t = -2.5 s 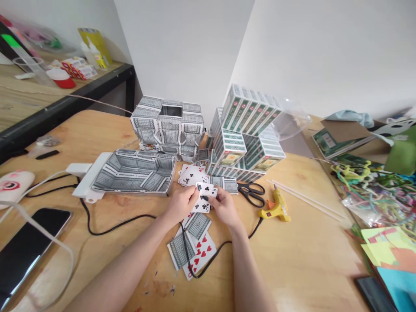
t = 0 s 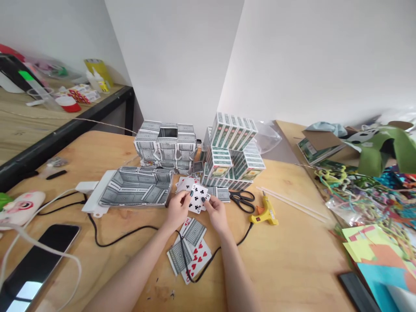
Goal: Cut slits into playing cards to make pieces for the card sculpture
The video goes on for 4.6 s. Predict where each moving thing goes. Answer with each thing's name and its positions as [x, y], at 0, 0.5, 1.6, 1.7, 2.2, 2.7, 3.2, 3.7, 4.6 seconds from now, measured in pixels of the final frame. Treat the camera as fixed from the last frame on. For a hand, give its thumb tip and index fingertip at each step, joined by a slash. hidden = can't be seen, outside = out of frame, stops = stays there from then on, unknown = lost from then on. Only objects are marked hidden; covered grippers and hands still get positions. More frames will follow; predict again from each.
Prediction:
black clubs playing card: [198, 198] [198, 200] [205, 201] [206, 202] [205, 201] [205, 202] [202, 198] stops
left hand: [191, 196]/[193, 198] [191, 201]/[193, 202] [198, 209]/[201, 210] [199, 210]/[202, 211] [196, 209]/[201, 205] [197, 209]/[201, 206] [194, 207]/[197, 202] stops
right hand: [203, 200]/[200, 200] [206, 202]/[201, 201] [212, 203]/[209, 198] [213, 203]/[210, 198] [212, 202]/[211, 196] [208, 203]/[205, 204] [207, 202]/[203, 203] [207, 202]/[204, 201] [209, 203]/[206, 206]

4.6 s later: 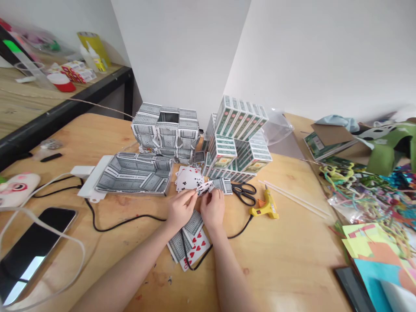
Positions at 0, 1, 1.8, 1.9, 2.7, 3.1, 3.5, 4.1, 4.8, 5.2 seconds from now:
black clubs playing card: [204, 188] [201, 194] [197, 193] [196, 193] [188, 199] [187, 200] [186, 197] [189, 194] [196, 198] [196, 198]
left hand: [196, 195]/[199, 193] [195, 193]/[196, 197] [191, 193]/[190, 193] [190, 192]/[188, 194] [195, 190]/[195, 191] [194, 191]/[193, 191] [192, 191]/[190, 191] [183, 185]/[189, 185] [190, 192]/[194, 183] [189, 192]/[193, 183]
right hand: [209, 194]/[206, 196] [210, 192]/[205, 196] [207, 195]/[204, 189] [207, 197]/[203, 196] [198, 201]/[196, 210] [195, 205]/[189, 207] [192, 203]/[191, 213] [196, 199]/[193, 194] [205, 194]/[203, 194] [204, 195]/[203, 187]

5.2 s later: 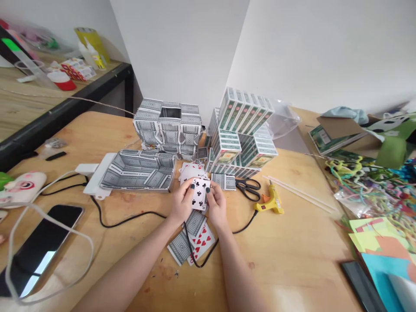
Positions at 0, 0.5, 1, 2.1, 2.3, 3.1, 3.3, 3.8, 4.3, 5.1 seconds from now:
left hand: [193, 188]/[196, 179] [195, 187]/[198, 176] [196, 189]/[201, 181] [195, 191]/[200, 188] [195, 191]/[200, 189] [196, 190]/[200, 185] [198, 189]/[202, 187] [197, 187]/[200, 186] [193, 185]/[196, 192] [200, 190]/[203, 192]
right hand: [208, 190]/[207, 183] [209, 190]/[209, 181] [210, 190]/[209, 186] [211, 193]/[209, 191] [211, 193]/[209, 192] [210, 189]/[208, 191] [210, 188]/[208, 189] [205, 192]/[203, 190] [201, 194]/[201, 195] [205, 192]/[204, 196]

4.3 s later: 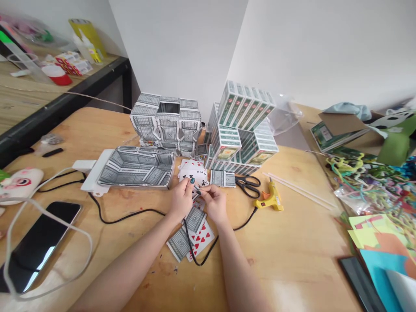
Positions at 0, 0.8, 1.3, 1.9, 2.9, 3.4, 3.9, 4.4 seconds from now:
black clubs playing card: [197, 192] [201, 192] [200, 192] [200, 191] [203, 187] [209, 185] [211, 184] [200, 185]
left hand: [192, 182]/[195, 188] [200, 187]/[202, 189] [198, 185]/[201, 186] [198, 184]/[200, 186] [201, 188]/[202, 185] [202, 193]/[208, 185] [204, 188]/[202, 180] [202, 185]/[198, 179]
right hand: [201, 191]/[200, 192] [204, 189]/[203, 193] [203, 188]/[201, 188] [205, 192]/[200, 186] [211, 189]/[206, 185] [218, 188]/[211, 184] [222, 184]/[220, 184] [210, 185]/[211, 187]

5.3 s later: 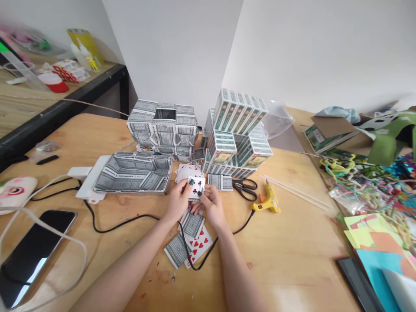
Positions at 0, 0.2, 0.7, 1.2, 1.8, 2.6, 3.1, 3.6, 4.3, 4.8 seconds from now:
black clubs playing card: [196, 188] [197, 190] [197, 194] [197, 195] [196, 194] [194, 196] [195, 193] [195, 192] [193, 196] [196, 190]
right hand: [201, 194]/[203, 190] [201, 193]/[203, 188] [205, 190]/[203, 192] [205, 193]/[203, 192] [204, 191]/[201, 188] [200, 187]/[200, 190] [200, 188]/[201, 189] [199, 189]/[200, 192] [197, 194]/[192, 192] [201, 189]/[198, 189]

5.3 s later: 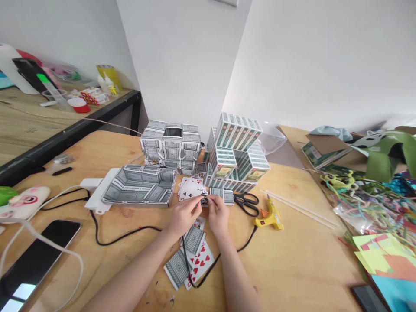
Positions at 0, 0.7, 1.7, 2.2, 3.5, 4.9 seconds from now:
left hand: [199, 205]/[205, 197] [199, 206]/[204, 199] [199, 202]/[198, 190] [194, 199]/[197, 190] [192, 197]/[193, 191] [202, 213]/[203, 212]
right hand: [211, 200]/[206, 199] [212, 199]/[213, 201] [208, 198]/[207, 192] [209, 200]/[208, 198] [215, 197]/[215, 192] [210, 202]/[208, 192]

